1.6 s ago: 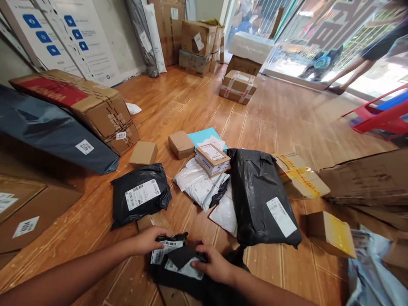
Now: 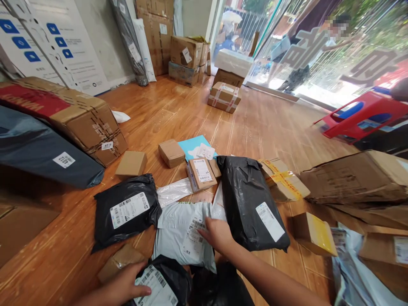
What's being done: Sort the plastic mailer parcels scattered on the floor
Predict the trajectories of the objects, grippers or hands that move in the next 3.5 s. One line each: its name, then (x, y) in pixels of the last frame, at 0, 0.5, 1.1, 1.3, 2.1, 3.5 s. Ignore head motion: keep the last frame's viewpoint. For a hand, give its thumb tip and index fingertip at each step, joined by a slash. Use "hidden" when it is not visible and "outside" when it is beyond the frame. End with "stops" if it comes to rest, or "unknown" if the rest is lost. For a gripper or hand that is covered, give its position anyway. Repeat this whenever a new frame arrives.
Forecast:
black mailer with large label: (159, 285) (158, 274) (155, 269) (157, 271) (141, 273) (166, 249)
pale blue-grey mailer: (185, 234) (177, 257) (177, 257) (177, 257) (177, 257) (193, 235)
translucent white mailer: (173, 191) (164, 193) (179, 222) (185, 222) (160, 267) (138, 261)
left hand: (147, 292)/(153, 268) (139, 279)/(150, 253) (145, 254)/(149, 245) (150, 251)/(151, 251) (140, 243)/(145, 243) (140, 248)/(141, 246)
right hand: (199, 228)/(201, 226) (180, 190)/(177, 192) (190, 203)/(191, 209) (194, 203)/(194, 207) (172, 242)/(172, 244) (216, 241)/(209, 220)

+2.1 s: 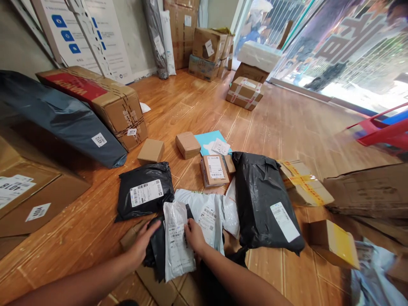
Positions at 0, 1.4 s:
black mailer with large label: (157, 245) (180, 229)
translucent white mailer: (178, 240) (165, 230)
right hand: (185, 225)/(185, 226) (227, 230)/(221, 211)

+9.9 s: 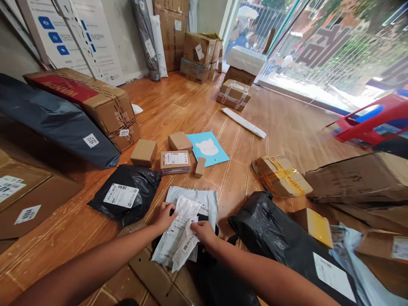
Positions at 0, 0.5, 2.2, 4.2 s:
black mailer with large label: (193, 242) (174, 234) (135, 270) (127, 269)
translucent white mailer: (175, 229) (135, 236) (150, 242) (139, 222)
small plain white packet: (186, 247) (204, 253) hidden hidden
small white labelled packet: (188, 235) (200, 238) hidden hidden
left hand: (176, 214)/(175, 210) (130, 212)/(126, 216) (154, 233)/(161, 236) (134, 254)/(136, 260)
right hand: (192, 225)/(192, 231) (198, 240)/(190, 220) (154, 241)/(157, 230) unknown

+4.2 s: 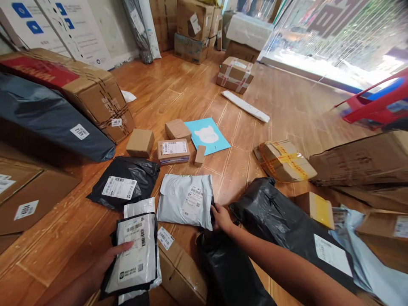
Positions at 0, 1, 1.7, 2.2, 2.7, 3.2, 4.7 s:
small black mailer: hidden (165, 234) (169, 261) (164, 248) (166, 259) (169, 252) (172, 270)
black mailer with large label: (131, 258) hidden hidden hidden hidden (149, 236) (156, 239)
translucent white mailer: (140, 213) (151, 207) (155, 203) (155, 204) (155, 204) (155, 203) (160, 208)
left hand: (137, 243)/(139, 249) (161, 226)/(165, 232) (157, 222)/(164, 227) (150, 217)/(163, 223) unknown

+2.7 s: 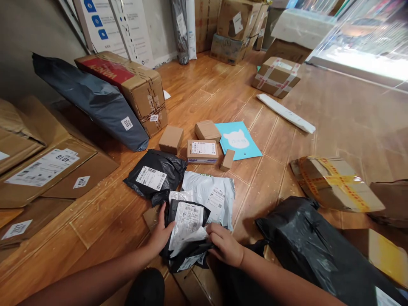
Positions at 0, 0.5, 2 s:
small black mailer: (189, 258) (191, 251) (192, 270)
black mailer with large label: hidden (172, 229) (179, 234)
right hand: (207, 245)/(207, 246) (190, 233)/(189, 204) (202, 239)/(198, 235)

